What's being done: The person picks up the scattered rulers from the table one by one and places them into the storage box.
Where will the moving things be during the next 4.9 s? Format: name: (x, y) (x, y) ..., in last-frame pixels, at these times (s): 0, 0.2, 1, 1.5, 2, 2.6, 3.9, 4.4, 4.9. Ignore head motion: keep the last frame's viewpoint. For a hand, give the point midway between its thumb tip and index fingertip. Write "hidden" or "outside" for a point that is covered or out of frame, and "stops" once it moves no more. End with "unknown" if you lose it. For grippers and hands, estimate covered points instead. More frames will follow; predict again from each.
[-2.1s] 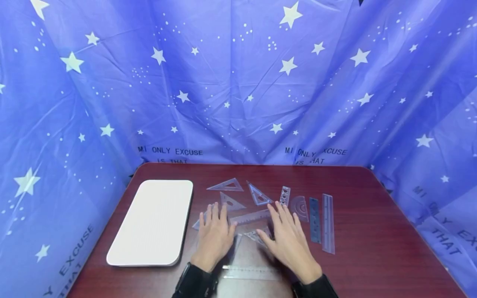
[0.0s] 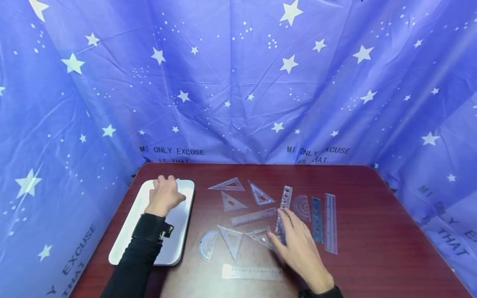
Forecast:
clear green-tinted protractor: (174, 183) (173, 186) (168, 198) (165, 200) (160, 203) stops
long clear straight ruler: (331, 223) (331, 223) (331, 223) (331, 223) (331, 223) (329, 222) (289, 220) (267, 228) (258, 220)
left hand: (180, 191) (171, 194) (169, 200) (182, 186) (202, 185) (226, 208) (262, 224) (270, 227) (260, 219)
right hand: (278, 223) (278, 223) (281, 223) (292, 219) (329, 211) (340, 213) (294, 208) (272, 216) (269, 213)

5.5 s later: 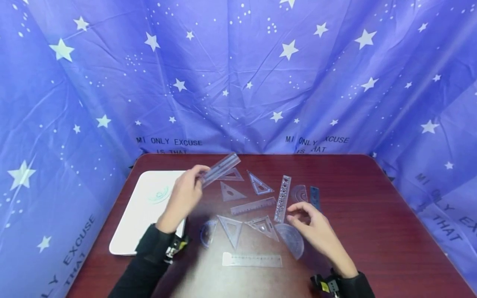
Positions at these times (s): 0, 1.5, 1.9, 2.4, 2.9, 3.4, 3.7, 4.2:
long clear straight ruler: (207, 177) (149, 214) stops
teal stencil ruler: (315, 201) (315, 201) (315, 201) (315, 201) (312, 210) (313, 210) (319, 210) (313, 210)
left hand: (207, 175) (145, 204) (157, 196) (187, 183) (215, 199) (236, 208) (242, 210) (246, 211)
right hand: (292, 215) (326, 221) (323, 214) (321, 201) (321, 200) (323, 205) (326, 208) (320, 204)

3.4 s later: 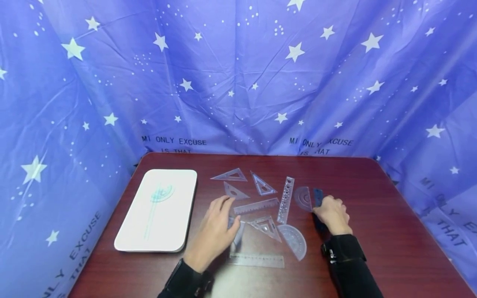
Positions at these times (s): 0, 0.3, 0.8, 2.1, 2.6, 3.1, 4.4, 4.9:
teal stencil ruler: (320, 209) (324, 209) (319, 207) (265, 215) (255, 221) (214, 202) (156, 214) (159, 219)
left hand: (240, 208) (246, 209) (250, 211) (264, 214) (253, 208) (214, 191) (155, 209) (163, 200)
right hand: (326, 207) (329, 210) (324, 206) (269, 221) (274, 218) (296, 226) (319, 232) (315, 229)

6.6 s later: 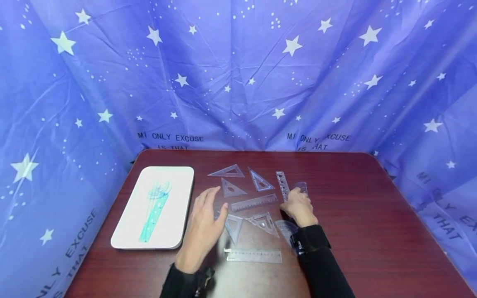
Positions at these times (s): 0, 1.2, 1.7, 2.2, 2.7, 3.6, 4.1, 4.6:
clear stencil ruler with holes: (285, 193) (262, 187) (253, 195) (243, 196) (200, 184) (165, 201) hidden hidden
left hand: (226, 196) (246, 194) (256, 199) (245, 193) (203, 180) (172, 196) (175, 193) (192, 181)
right hand: (294, 202) (275, 206) (264, 213) (273, 214) (301, 222) (316, 227) (298, 205) (260, 197)

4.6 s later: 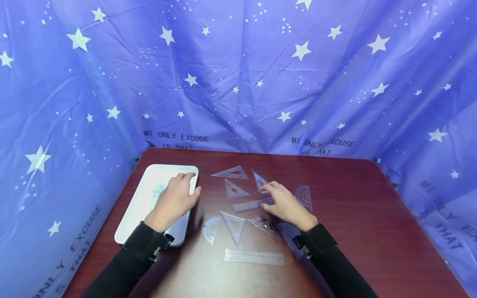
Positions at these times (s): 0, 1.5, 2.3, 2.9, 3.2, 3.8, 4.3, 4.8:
short clear straight ruler: (253, 204) (253, 204) (257, 191) (251, 204) (252, 205) (239, 199) (205, 184) (175, 201)
right hand: (264, 199) (260, 203) (262, 196) (255, 204) (255, 205) (266, 211) (286, 218) (296, 223)

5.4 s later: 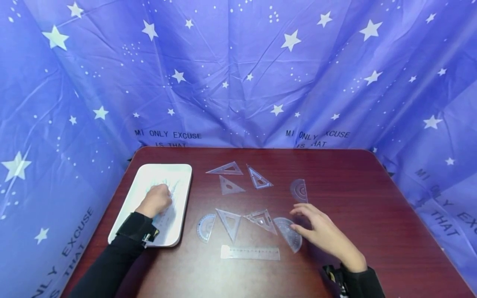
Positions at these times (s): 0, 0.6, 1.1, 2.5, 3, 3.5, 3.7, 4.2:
small clear protractor: (299, 191) (299, 191) (299, 190) (298, 184) (275, 185) (253, 196) (251, 197) (224, 192)
left hand: (167, 201) (173, 195) (194, 184) (233, 195) (243, 195) (253, 196) (251, 197) (220, 184)
right hand: (294, 221) (303, 209) (305, 195) (302, 186) (277, 188) (256, 199) (253, 200) (263, 195)

